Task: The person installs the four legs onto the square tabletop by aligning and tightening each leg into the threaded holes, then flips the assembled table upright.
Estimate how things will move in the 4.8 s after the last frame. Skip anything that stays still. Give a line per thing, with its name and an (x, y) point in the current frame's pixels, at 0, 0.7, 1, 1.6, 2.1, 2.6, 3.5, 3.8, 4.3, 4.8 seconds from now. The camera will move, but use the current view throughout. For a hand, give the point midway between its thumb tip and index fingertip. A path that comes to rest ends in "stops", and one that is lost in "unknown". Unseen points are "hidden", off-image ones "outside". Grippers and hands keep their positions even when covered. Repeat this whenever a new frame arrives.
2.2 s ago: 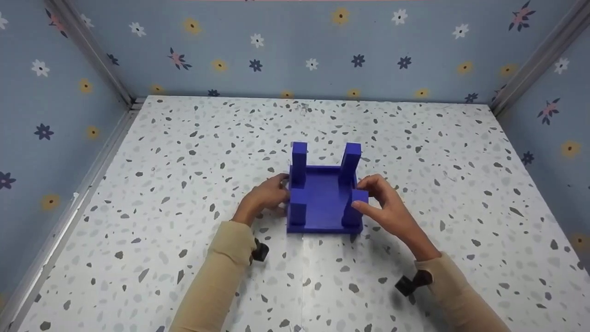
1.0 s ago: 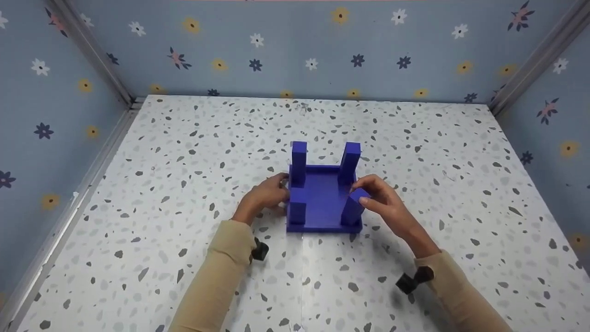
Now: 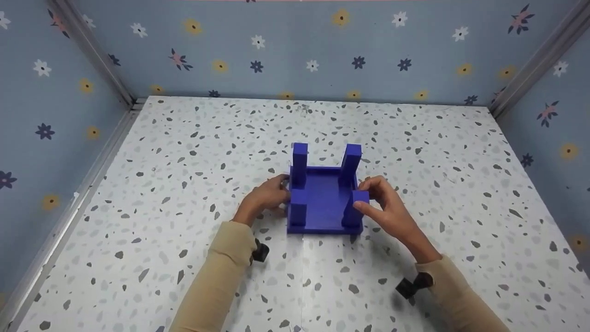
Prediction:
right hand: (352, 192) (350, 195) (351, 195) (351, 195) (350, 195) (350, 195) (364, 179) (359, 183) (354, 185) (352, 185)

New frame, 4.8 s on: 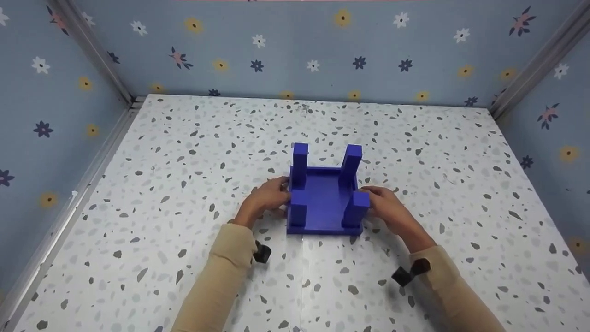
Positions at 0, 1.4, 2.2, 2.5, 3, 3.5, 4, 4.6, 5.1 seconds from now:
blue square tabletop with attached legs: (324, 200) (329, 195) (335, 187) (342, 176) (345, 180) (346, 179) (344, 179) (340, 177) (338, 178)
blue square table leg: (356, 209) (361, 222) (364, 231) (365, 232) (361, 222) hidden hidden hidden hidden
left hand: (287, 182) (289, 176) (294, 172) (295, 167) (296, 168) (293, 170) stops
right hand: (352, 186) (357, 186) (363, 181) (372, 173) (379, 179) (380, 187) (375, 189) (370, 185) (370, 184)

